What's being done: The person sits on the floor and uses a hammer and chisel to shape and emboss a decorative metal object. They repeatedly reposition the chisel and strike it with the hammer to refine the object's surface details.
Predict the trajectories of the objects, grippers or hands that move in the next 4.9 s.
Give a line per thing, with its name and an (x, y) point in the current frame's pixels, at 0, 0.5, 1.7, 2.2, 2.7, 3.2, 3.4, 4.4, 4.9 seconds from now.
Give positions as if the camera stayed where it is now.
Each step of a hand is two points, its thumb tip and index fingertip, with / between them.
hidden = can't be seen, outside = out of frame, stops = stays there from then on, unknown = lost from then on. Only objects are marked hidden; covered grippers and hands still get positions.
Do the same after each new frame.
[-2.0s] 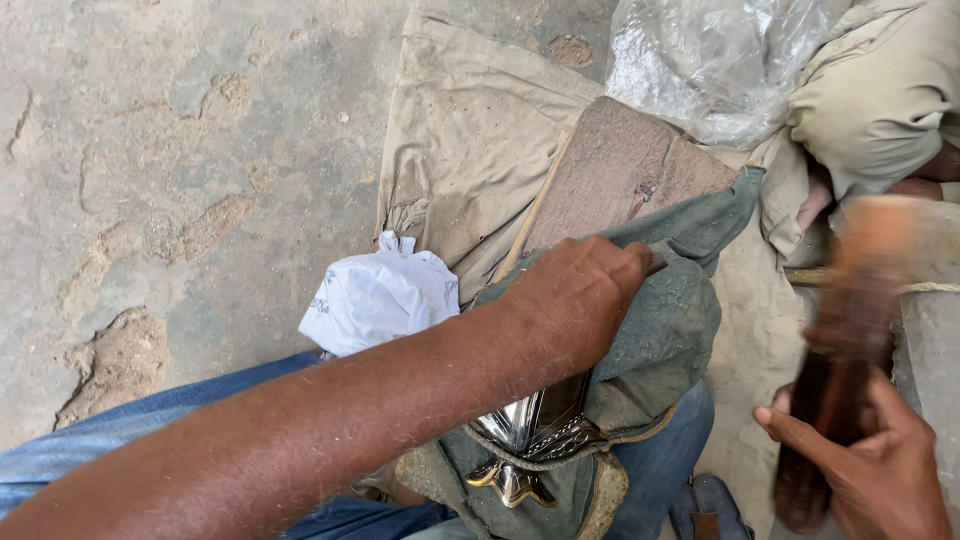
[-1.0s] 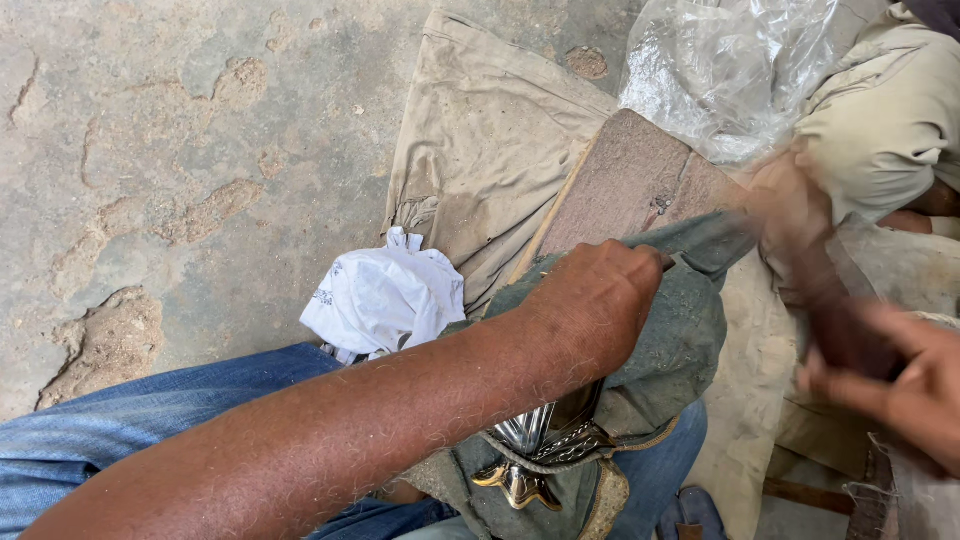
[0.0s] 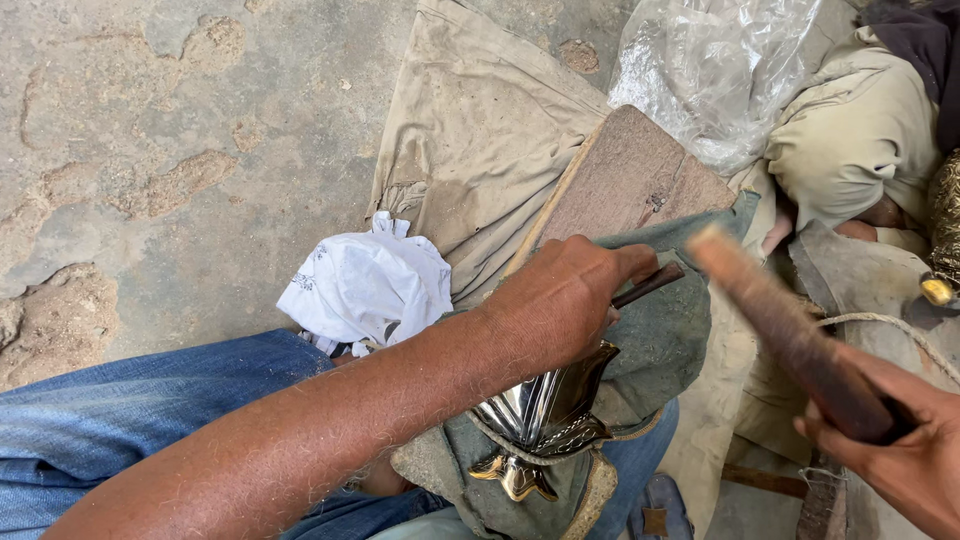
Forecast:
wooden mallet stick: (795, 337) (897, 320) (806, 329) (910, 297) (941, 229) (873, 303) (935, 406) (942, 250) (922, 407)
small metal chisel: (645, 285) (635, 278) (639, 293) (621, 278) (621, 269) (629, 287) (640, 299) (623, 277) (626, 299)
left hand: (616, 320)/(652, 266) (609, 308)/(631, 264) (611, 323)/(647, 266) (605, 314)/(623, 260) (601, 313)/(613, 267) (609, 325)/(638, 263) (615, 327)/(648, 269) (602, 313)/(625, 250) (605, 325)/(635, 270)
right hand: (796, 417)/(806, 363) (809, 395)/(839, 367) (821, 402)/(841, 372) (810, 392)/(841, 350) (830, 336)/(845, 284) (832, 399)/(863, 365) (834, 372)/(855, 378) (825, 342)/(853, 319) (870, 390)/(942, 340)

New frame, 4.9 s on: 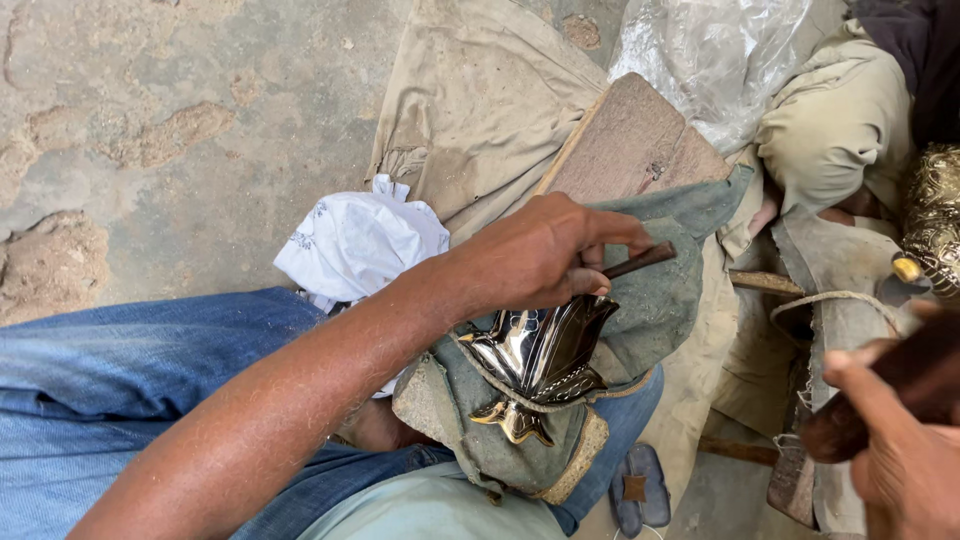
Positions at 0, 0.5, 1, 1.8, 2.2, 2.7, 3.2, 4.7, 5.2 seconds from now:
wooden mallet stick: (905, 375) (758, 362) (884, 353) (929, 242) (811, 119) (732, 200) (834, 214) (912, 333) (824, 464)
small metal chisel: (633, 264) (575, 219) (586, 221) (592, 210) (574, 205) (589, 211) (611, 223) (607, 237) (513, 213)
left hand: (610, 289)/(643, 236) (579, 253)/(585, 207) (583, 260)/(587, 216) (587, 254)/(592, 198) (582, 249)/(574, 201) (586, 256)/(584, 213) (594, 266)/(606, 211) (592, 275)/(606, 220) (529, 250)/(521, 190)
right hand: (857, 359)/(928, 313) (714, 393)/(729, 359) (794, 367)/(832, 311) (810, 255)/(816, 193) (824, 238)/(838, 208) (810, 274)/(769, 187) (806, 381)/(824, 367) (789, 302)/(783, 230) (657, 422)/(731, 402)

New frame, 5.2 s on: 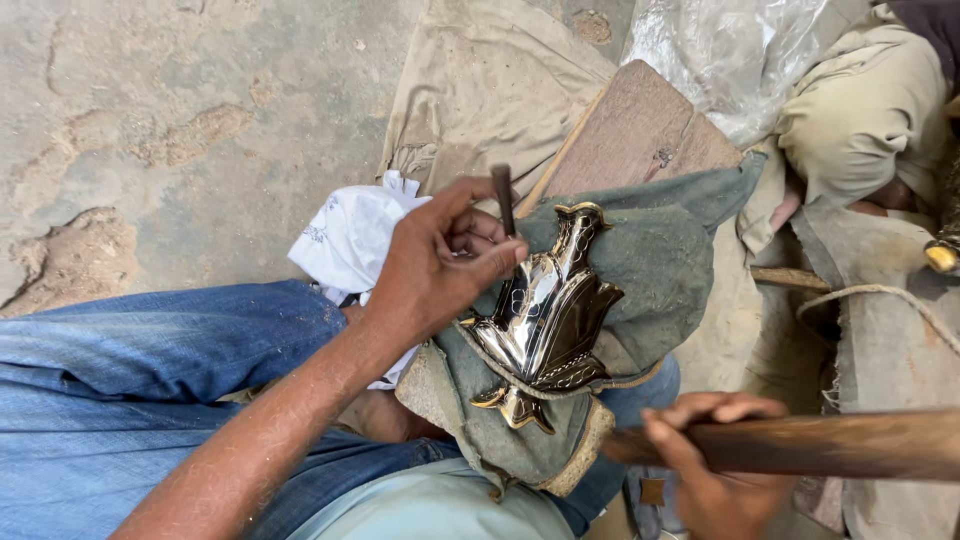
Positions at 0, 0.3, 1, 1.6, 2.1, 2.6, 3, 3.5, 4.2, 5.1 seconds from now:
wooden mallet stick: (818, 445) (840, 326) (750, 151) (847, 176) (742, 224) (894, 193) (774, 209) (780, 158) (794, 166) (736, 185)
small metal chisel: (507, 213) (562, 238) (580, 225) (583, 240) (572, 235) (580, 241) (573, 244) (558, 247) (557, 248) (553, 259)
left hand: (523, 247)/(514, 192) (562, 271)/(566, 225) (575, 267)/(581, 207) (572, 273)/(589, 215) (568, 273)/(576, 210) (572, 278)/(584, 219) (570, 279)/(586, 221) (557, 281)/(561, 220) (562, 283)/(564, 224) (559, 294)/(561, 238)
right hand: (654, 411)/(725, 389) (718, 384)/(749, 364) (817, 255)/(771, 218) (826, 295)/(804, 260) (830, 310)/(812, 259) (821, 306)/(815, 267) (817, 302)/(802, 260) (820, 306)/(803, 264) (815, 291)/(791, 248) (819, 309)/(786, 259)

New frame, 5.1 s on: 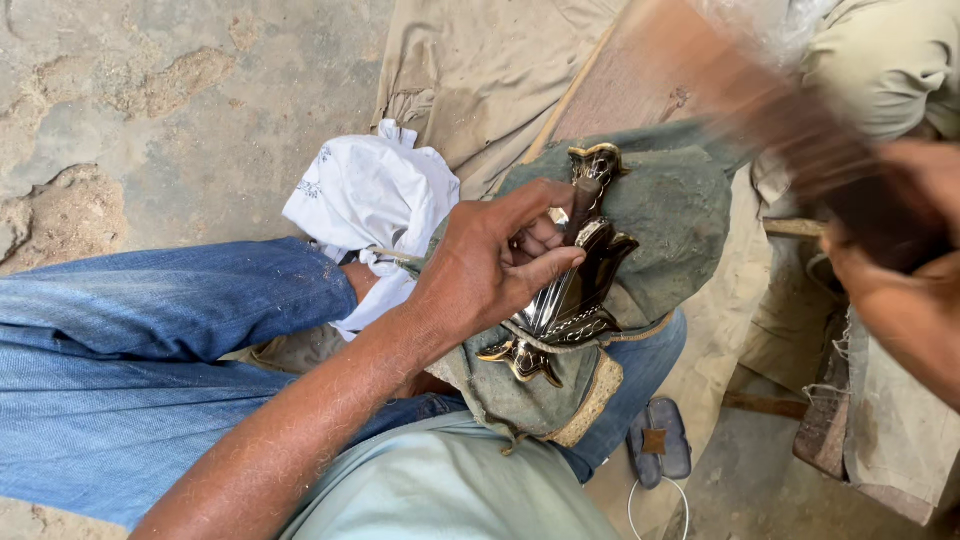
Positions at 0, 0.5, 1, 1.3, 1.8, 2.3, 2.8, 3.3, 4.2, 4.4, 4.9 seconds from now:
wooden mallet stick: (787, 138) (914, 142) (870, 130) (723, 224) (746, 171) (892, 152) (757, 205) (755, 231) (748, 248) (748, 255) (763, 258)
small metal chisel: (578, 218) (591, 233) (580, 234) (578, 246) (563, 246) (578, 257) (568, 240) (594, 258) (602, 261) (592, 260) (591, 274)
left hand: (582, 256)/(587, 194) (586, 261)/(600, 194) (574, 275)/(573, 217) (574, 279)/(580, 217) (570, 279)/(571, 220) (572, 288)/(581, 231) (567, 281)/(560, 224) (582, 284)/(591, 225) (592, 290)/(607, 232) (583, 291)/(585, 236) (585, 305)/(595, 251)
right hand: (869, 279)/(837, 223) (817, 255)/(812, 208) (826, 268)/(800, 216) (811, 278)/(812, 229) (813, 268)/(814, 213) (803, 302)/(786, 239) (851, 294)/(832, 254) (839, 313)/(860, 285) (847, 327)/(849, 272) (853, 327)/(855, 272) (813, 312)/(823, 281)

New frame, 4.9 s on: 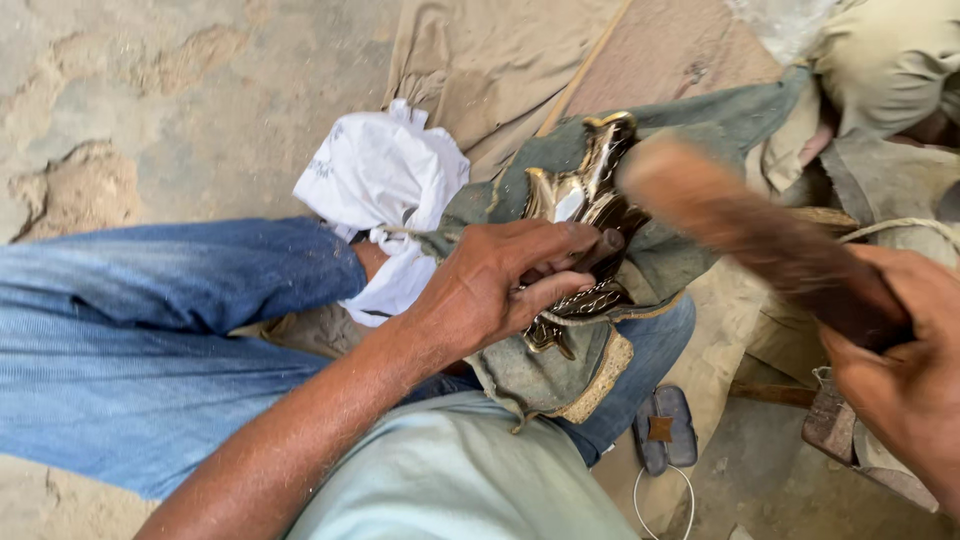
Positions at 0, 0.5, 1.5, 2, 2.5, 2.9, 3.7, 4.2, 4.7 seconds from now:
wooden mallet stick: (768, 245) (895, 203) (721, 305) (731, 311) (691, 313) (731, 325) (921, 204) (877, 216) (696, 348)
small metal chisel: (595, 255) (585, 268) (562, 295) (580, 309) (562, 314) (495, 246) (528, 251) (550, 262) (463, 224)
left hand: (590, 285)/(599, 232) (587, 297)/(590, 250) (568, 319)/(575, 279) (563, 335)/(576, 293) (546, 323)/(551, 294) (512, 278)/(496, 231) (539, 287)/(530, 234) (552, 296)/(548, 246) (491, 245)/(469, 217)
right hand: (820, 296)/(829, 265) (853, 354)/(835, 288) (821, 377)/(820, 316) (801, 364)/(822, 332) (778, 377)/(790, 342) (656, 368)/(683, 341) (805, 294)/(818, 244) (820, 332)/(850, 275) (644, 368)/(668, 350)

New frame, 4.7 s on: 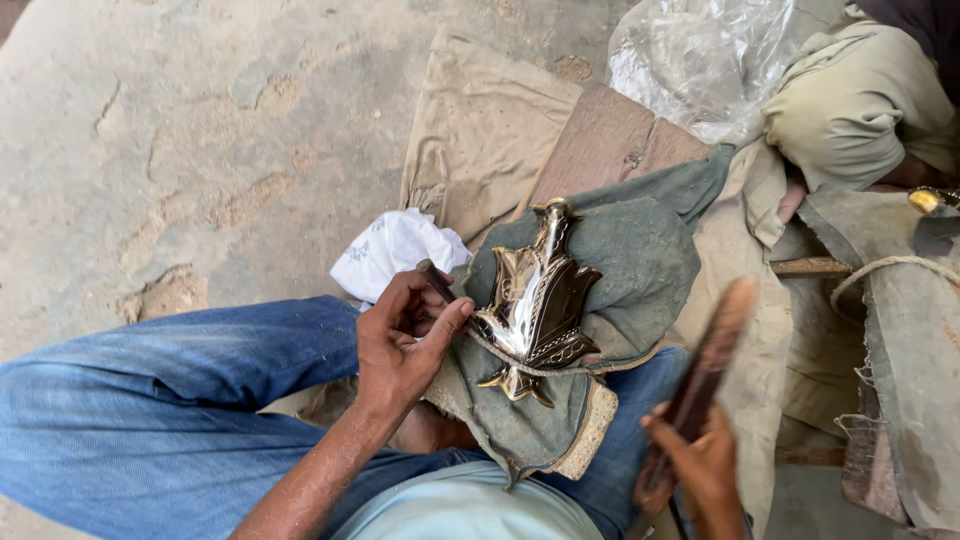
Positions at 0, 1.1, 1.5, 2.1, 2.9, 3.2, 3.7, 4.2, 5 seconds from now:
wooden mallet stick: (698, 393) (641, 447) (633, 443) (640, 443) (615, 427) (610, 432) (611, 433) (611, 430) (603, 443)
small metal chisel: (444, 289) (568, 222) (672, 250) (484, 291) (445, 318) (442, 322) (423, 305) (440, 297) (539, 258)
shiny embossed metal vase: (537, 303) (530, 314) (555, 329) (546, 316) (546, 316) (546, 316) (546, 316) (525, 307) (570, 285)
left hand: (468, 304)/(448, 284) (595, 227)/(581, 206) (664, 254)/(679, 238) (522, 289)/(521, 276) (486, 337)/(481, 319) (479, 334)/(473, 314) (466, 314)/(463, 302) (462, 299)/(466, 283) (540, 281)/(543, 270)
right hand: (652, 419)/(673, 400) (625, 477)/(653, 449) (620, 472)/(645, 445) (620, 471)/(650, 451) (597, 460)/(624, 439) (596, 458)/(623, 439) (605, 454)/(623, 437) stops

